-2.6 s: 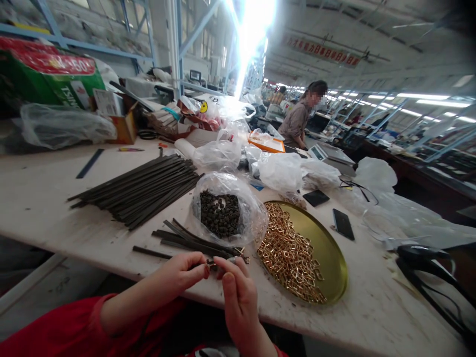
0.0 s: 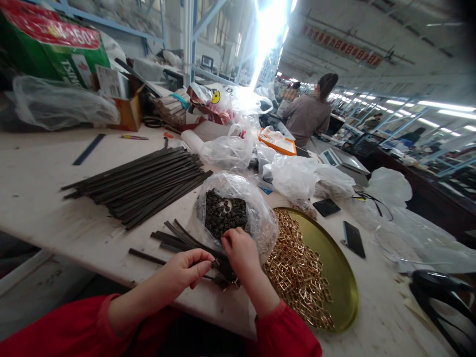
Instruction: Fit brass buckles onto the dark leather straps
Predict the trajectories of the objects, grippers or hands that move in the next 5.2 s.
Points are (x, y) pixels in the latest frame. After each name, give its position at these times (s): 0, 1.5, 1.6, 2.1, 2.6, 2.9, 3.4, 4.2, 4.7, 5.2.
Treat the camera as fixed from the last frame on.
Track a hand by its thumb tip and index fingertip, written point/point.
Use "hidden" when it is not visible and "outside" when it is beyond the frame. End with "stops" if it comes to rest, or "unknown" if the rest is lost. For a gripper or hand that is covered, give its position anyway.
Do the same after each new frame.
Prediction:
dark leather strap: (213, 264) (212, 247) (212, 249) (213, 256) (211, 264) (208, 263) (205, 283) (203, 298) (200, 328) (209, 307)
brass buckle: hidden hidden hidden hidden hidden hidden (211, 277) (226, 300) (217, 332) (221, 311)
small dark leather loop: hidden (217, 245) (216, 247) (218, 255) (213, 264) (211, 265) (207, 284) (208, 300) hidden hidden
left hand: (214, 263)/(213, 266) (213, 249)/(214, 254) (211, 249)/(212, 256) (211, 257)/(212, 264) (208, 266)/(213, 268) (205, 273)/(214, 255) (207, 275)/(215, 252) (205, 310)/(217, 294) (198, 331)/(184, 355) (212, 313)/(210, 327)
right hand: (230, 236)/(228, 239) (226, 248)/(217, 242) (224, 250)/(216, 245) (223, 254)/(222, 255) (213, 268)/(215, 263) (225, 264)/(213, 264) (212, 280)/(205, 267) (218, 297)/(215, 297) (209, 330)/(205, 333) (215, 310)/(209, 297)

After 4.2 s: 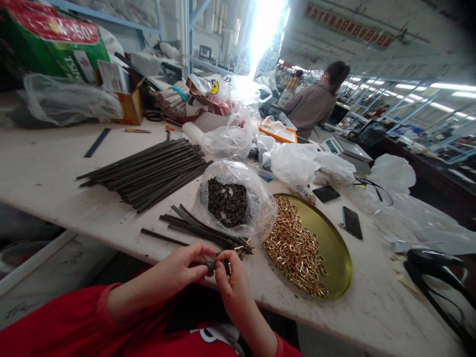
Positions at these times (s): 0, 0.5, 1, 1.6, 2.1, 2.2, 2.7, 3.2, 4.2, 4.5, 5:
dark leather strap: (207, 265) (204, 288) (211, 272) (199, 228) (204, 233) (203, 232) hidden hidden hidden hidden hidden
dark leather strap: hidden hidden hidden hidden hidden hidden (205, 216) (212, 230) (204, 225) (209, 247) (224, 302)
brass buckle: (227, 267) (220, 291) (223, 274) hidden hidden hidden hidden hidden hidden hidden hidden
small dark leather loop: hidden hidden hidden hidden hidden hidden hidden hidden (234, 212) (241, 240) (250, 295)
left hand: (208, 272)/(218, 262) (203, 289)/(192, 307) (214, 275)/(214, 288) (174, 181)/(175, 183) (172, 179)/(167, 176) (171, 179)/(167, 178) (197, 224)/(191, 226) (226, 224)/(225, 228) (198, 230)/(208, 233) (196, 252)/(207, 242) (220, 307)/(219, 312)
right hand: (219, 264)/(217, 264) (212, 289)/(209, 292) (217, 274)/(211, 264) (222, 250)/(224, 237) (229, 256)/(227, 244) (230, 257)/(227, 245) (265, 233)/(261, 221) (247, 200)/(245, 197) (231, 215)/(235, 215) (244, 238)/(246, 238) (257, 294)/(253, 275)

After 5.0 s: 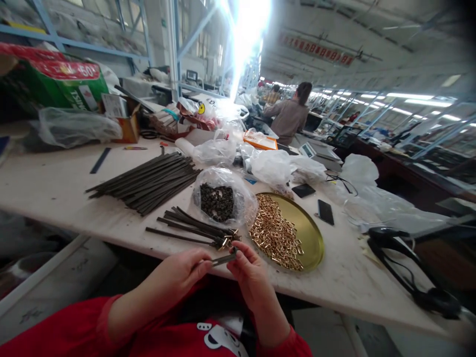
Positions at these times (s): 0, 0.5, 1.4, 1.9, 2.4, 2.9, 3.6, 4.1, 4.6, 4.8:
dark leather strap: (214, 262) (213, 256) (214, 239) (217, 240) (213, 225) (210, 210) (206, 217) (202, 225) (207, 234) (207, 235)
brass buckle: hidden hidden hidden hidden hidden (219, 219) (213, 224) (209, 230) hidden hidden
left hand: (211, 263)/(212, 271) (213, 250)/(207, 274) (212, 239)/(208, 251) (218, 243)/(210, 256) unknown
right hand: (236, 253)/(235, 245) (230, 250)/(229, 244) (254, 228)/(253, 228) (258, 221)/(259, 223) unknown

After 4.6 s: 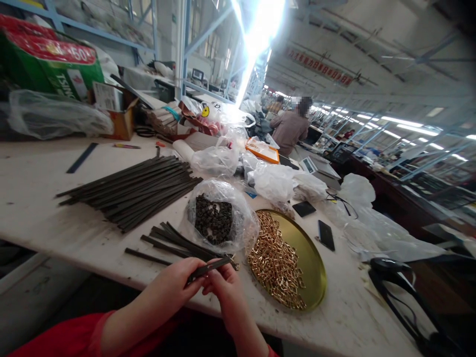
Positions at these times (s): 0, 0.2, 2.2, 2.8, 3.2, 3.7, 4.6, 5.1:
dark leather strap: (201, 271) (201, 270) (203, 273) (202, 280) (203, 278) (196, 289) (199, 292) (199, 294)
brass buckle: hidden hidden (217, 264) (208, 280) (207, 277) (199, 293) (202, 293) (202, 296)
left hand: (204, 277)/(206, 281) (204, 277)/(207, 275) (198, 282)/(197, 293) (210, 287)/(206, 290) (207, 282)/(199, 289) (200, 287)/(195, 293) (203, 297)/(197, 300) (203, 297)/(198, 299)
right hand: (208, 269)/(206, 268) (209, 267)/(208, 260) (220, 263)/(215, 262) (211, 278)/(207, 273) (211, 287)/(209, 285) (204, 298)/(198, 286) (204, 300)/(206, 299) (204, 297)/(208, 300)

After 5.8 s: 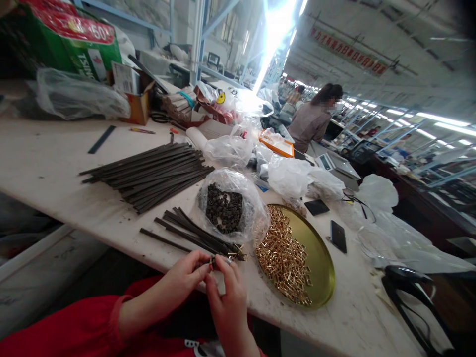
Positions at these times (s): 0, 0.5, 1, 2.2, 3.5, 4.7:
dark leather strap: (207, 263) (207, 267) (207, 264) (207, 248) (204, 267) (205, 269)
brass buckle: (213, 262) (212, 263) (214, 261) (208, 248) hidden (218, 269)
left hand: (213, 267)/(214, 267) (208, 268)/(208, 269) (207, 264)/(212, 252) (208, 246)/(203, 253) (206, 260)/(215, 237) (204, 283)/(214, 256)
right hand: (215, 274)/(214, 258) (222, 270)/(212, 263) (218, 262)/(213, 256) (224, 219)/(223, 221) (212, 257)/(201, 251) (211, 265)/(209, 269)

